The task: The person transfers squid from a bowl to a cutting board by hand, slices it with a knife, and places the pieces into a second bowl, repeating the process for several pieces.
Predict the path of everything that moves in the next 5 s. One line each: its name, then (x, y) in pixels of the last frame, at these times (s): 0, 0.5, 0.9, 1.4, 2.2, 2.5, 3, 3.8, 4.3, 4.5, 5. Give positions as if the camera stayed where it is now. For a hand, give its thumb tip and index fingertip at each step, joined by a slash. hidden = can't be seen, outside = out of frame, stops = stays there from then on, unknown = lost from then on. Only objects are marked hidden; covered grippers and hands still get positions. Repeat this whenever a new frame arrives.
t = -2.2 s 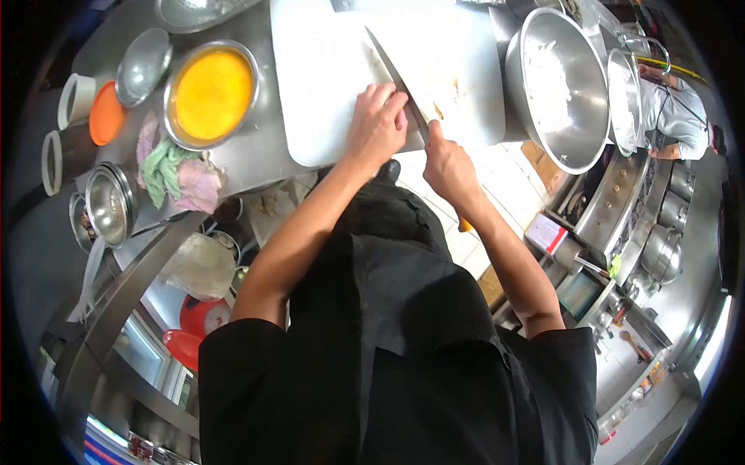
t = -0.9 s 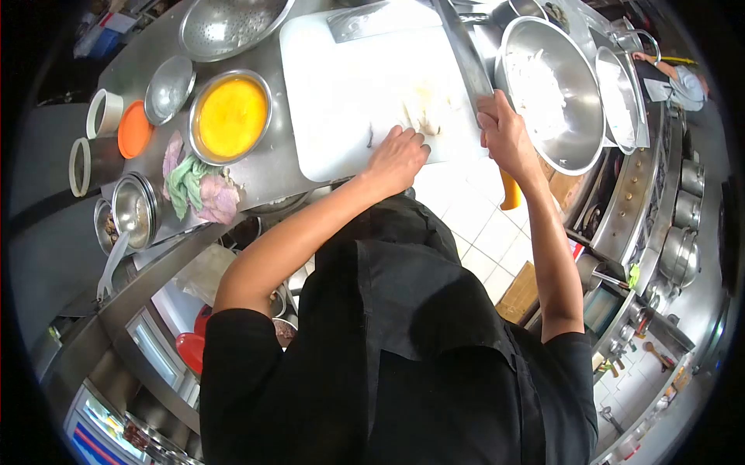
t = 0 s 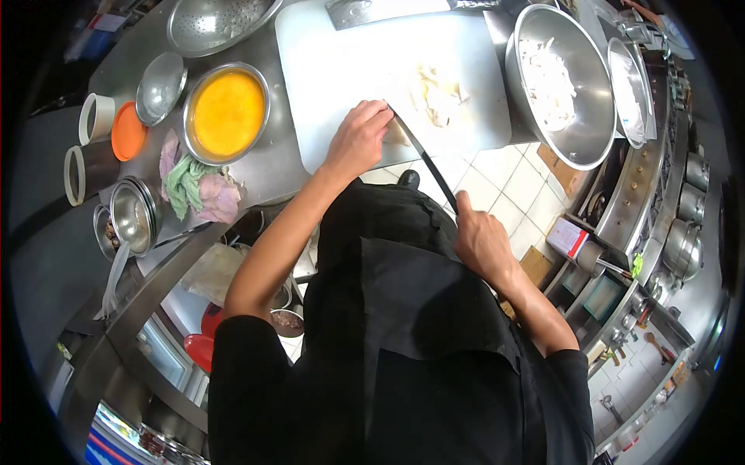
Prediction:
long knife with orange handle: (442, 188) (428, 132) (448, 141) (438, 159) (494, 103) (591, 135) (632, 148) (616, 174) (607, 153) (616, 162) (641, 148)
white squid piece: (391, 126) (383, 124) (385, 128) (383, 119) (401, 116) (437, 93) (438, 100) (399, 103) (434, 81) (422, 74) hidden
left hand: (382, 125)/(390, 112) (374, 126)/(385, 113) (372, 138)/(379, 135) (355, 105)/(359, 95) (384, 120)/(400, 108) (446, 105)/(445, 65) (430, 101)/(436, 97) (384, 125)/(377, 106) (449, 78)/(444, 67) (435, 73)/(432, 61) (588, 93)/(577, 55)
right hand: (459, 213)/(460, 198) (446, 162)/(448, 147) (457, 177)/(465, 161) (449, 195)/(456, 179) (498, 136)/(497, 120) (584, 160)/(582, 141) (631, 174)/(626, 156) (615, 192)/(611, 180) (606, 182)/(604, 167) (614, 187)/(613, 172) (644, 172)/(640, 159)

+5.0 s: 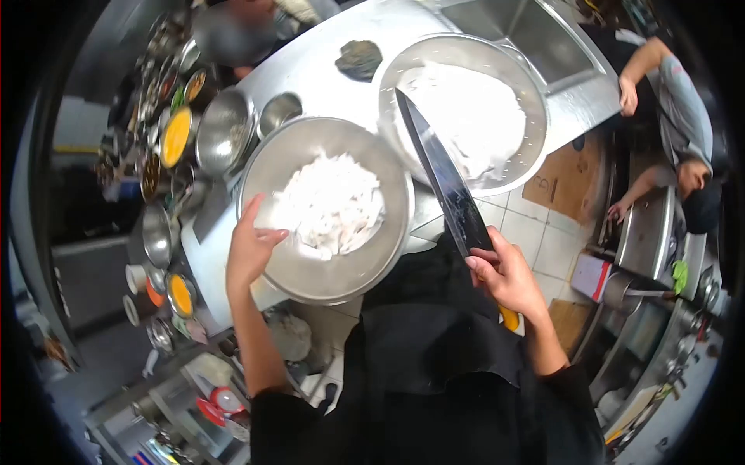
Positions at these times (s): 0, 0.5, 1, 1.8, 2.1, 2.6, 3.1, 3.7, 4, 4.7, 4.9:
long knife with orange handle: (460, 212) (586, 177) (554, 159) (317, 275) (273, 304) (258, 316) (268, 311) (246, 318) (247, 298) (248, 307) (239, 287)
white squid piece: hidden (454, 135) (417, 75) (208, 291) (194, 299) (226, 281) (218, 296) (225, 289) stops
left hand: (284, 233)/(266, 198) (457, 130)/(454, 123) (423, 91)/(409, 73) (203, 294)/(193, 282) (193, 300)/(184, 290) (217, 282)/(211, 268) (223, 303)/(220, 296) (229, 290)/(222, 282) stops
right hand: (472, 254)/(474, 228) (585, 210)/(585, 187) (559, 195)/(555, 170) (329, 314)/(329, 282) (290, 344)/(287, 317) (274, 348)/(273, 335) (276, 341)/(283, 321) (257, 338)/(252, 324) (259, 317)/(252, 304) (256, 326)/(251, 312) (248, 299)/(244, 286)

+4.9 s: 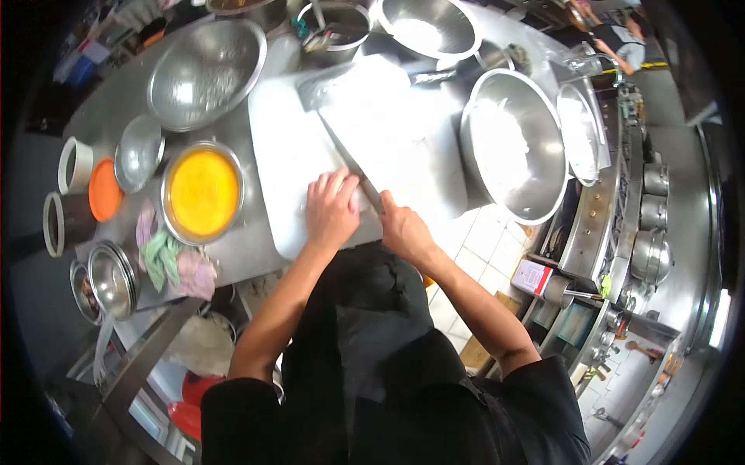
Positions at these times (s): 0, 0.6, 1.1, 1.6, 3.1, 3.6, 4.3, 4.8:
long knife with orange handle: (372, 195) (379, 223) (368, 197) (372, 222) (382, 242) (368, 200) (337, 213) (490, 207)
white squid piece: (353, 186) (342, 188) (340, 192) (335, 196) (323, 208) (314, 212) (318, 215) (379, 174)
left hand: (349, 194)/(355, 178) (337, 195)/(342, 177) (337, 196)/(341, 181) (333, 194)/(333, 185) (317, 207)/(315, 195) (306, 214)/(304, 203) (311, 220)/(309, 205) (372, 194)/(401, 157)
right hand: (389, 215)/(389, 194) (396, 248)/(398, 230) (383, 216)/(381, 202) (386, 247)/(385, 230) (402, 266)/(400, 248) (378, 222)/(379, 205) (355, 223)/(353, 208) (487, 236)/(487, 222)

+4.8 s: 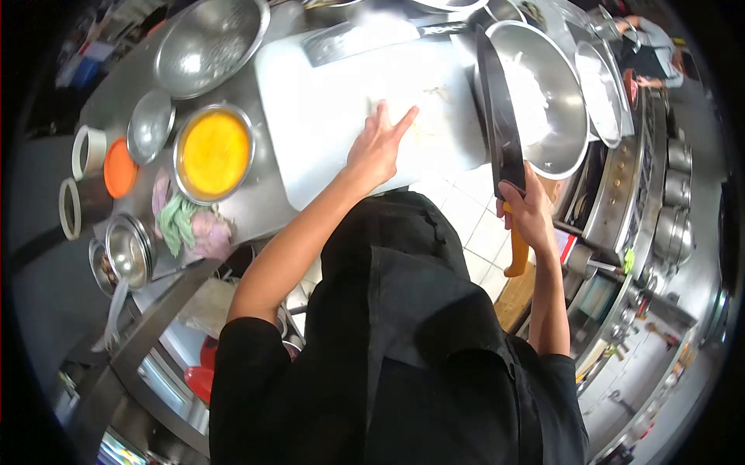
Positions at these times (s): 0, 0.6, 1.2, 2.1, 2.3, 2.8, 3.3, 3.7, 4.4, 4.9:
long knife with orange handle: (506, 151) (571, 150) (601, 147) (593, 138) (609, 144) (635, 168) (623, 157) (623, 150) (515, 153) (490, 178)
white squid piece: (390, 122) (412, 133) (546, 87) (432, 115) (535, 93) hidden hidden hidden hidden hidden
white squid piece: hidden hidden hidden hidden hidden (578, 66) (608, 80) (618, 70) (360, 155) (368, 142)
left hand: (384, 143)/(412, 103) (406, 131)/(410, 123) (547, 93)/(547, 72) (428, 115)/(430, 101) (534, 96)/(534, 83) (580, 77)/(576, 69) (608, 80)/(610, 75) (613, 61)/(621, 53) (335, 180)/(342, 170) (363, 153)/(354, 135)
right hand: (504, 181)/(504, 167) (573, 181)/(571, 166) (602, 176)/(599, 160) (601, 163)/(599, 154) (617, 171)/(615, 164) (635, 185)/(633, 176) (625, 177)/(622, 163) (621, 172)/(621, 155) (522, 199)/(516, 167) (501, 215)/(500, 201)

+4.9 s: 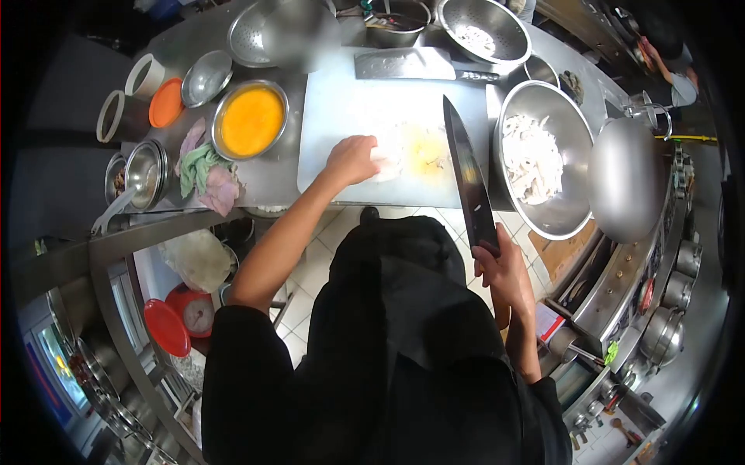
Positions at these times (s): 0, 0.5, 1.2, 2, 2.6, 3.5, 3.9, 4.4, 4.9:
long knife with orange handle: (477, 212) (497, 229) (432, 207) (425, 177) (412, 160) (401, 186) (374, 165) (396, 202) (394, 144)
white squid piece: (382, 156) (386, 159) (384, 159) (378, 159) (375, 162) (364, 166) (363, 166) (357, 170) (350, 173)
left hand: (375, 163)/(372, 146) (371, 159)/(376, 150) (382, 158)/(386, 150) (372, 161)/(374, 151) (367, 162)/(368, 152) (359, 166)/(358, 158) (360, 165)/(360, 154) (354, 169)/(352, 161) (345, 178)/(343, 165)
right hand: (478, 247)/(482, 236) (493, 265)/(498, 250) (451, 237)/(449, 223) (445, 193)/(443, 181) (420, 172)/(423, 159) (414, 202)/(417, 188) (386, 185)/(387, 173) (416, 227)/(415, 210) (401, 162)/(406, 150)

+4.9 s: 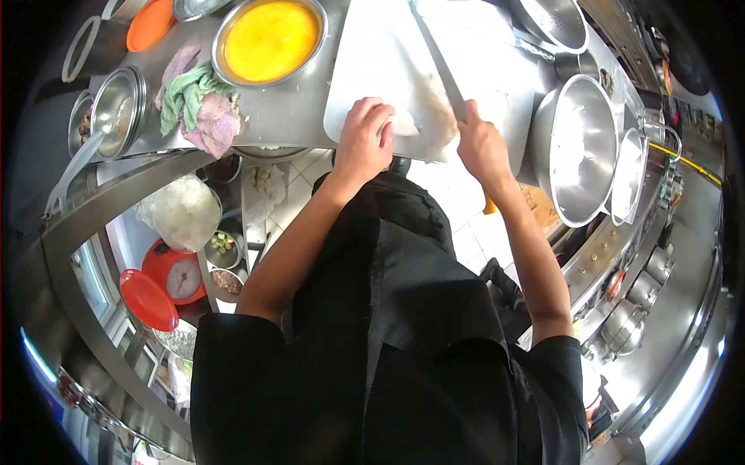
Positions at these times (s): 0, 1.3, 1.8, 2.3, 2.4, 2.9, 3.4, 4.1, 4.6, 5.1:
long knife with orange handle: (454, 99) (417, 163) (506, 135) (572, 177) (585, 182) (613, 222) (600, 258) (605, 266) (605, 221) (506, 178)
white squid piece: (398, 121) (392, 131) (422, 122) (463, 104) (464, 110) (587, 114) hidden hidden hidden hidden
white squid piece: hidden hidden hidden hidden hidden hidden (635, 187) (638, 179) (536, 110) (461, 103)
left hand: (388, 125)/(392, 111) (384, 129)/(391, 116) (393, 127)/(402, 124) (452, 121)/(492, 100) (454, 130)/(480, 117) (577, 121)/(592, 119) (633, 188)/(632, 187) (636, 180)/(644, 175) (535, 106)/(531, 86) (449, 116)/(458, 106)
right hand: (459, 121)/(467, 109) (427, 192)/(433, 178) (503, 155)/(505, 142) (564, 204)/(566, 191) (574, 207)/(578, 190) (605, 241)/(609, 224) (594, 275)/(593, 266) (597, 280)/(598, 271) (599, 249)/(600, 230) (514, 204)/(519, 186)

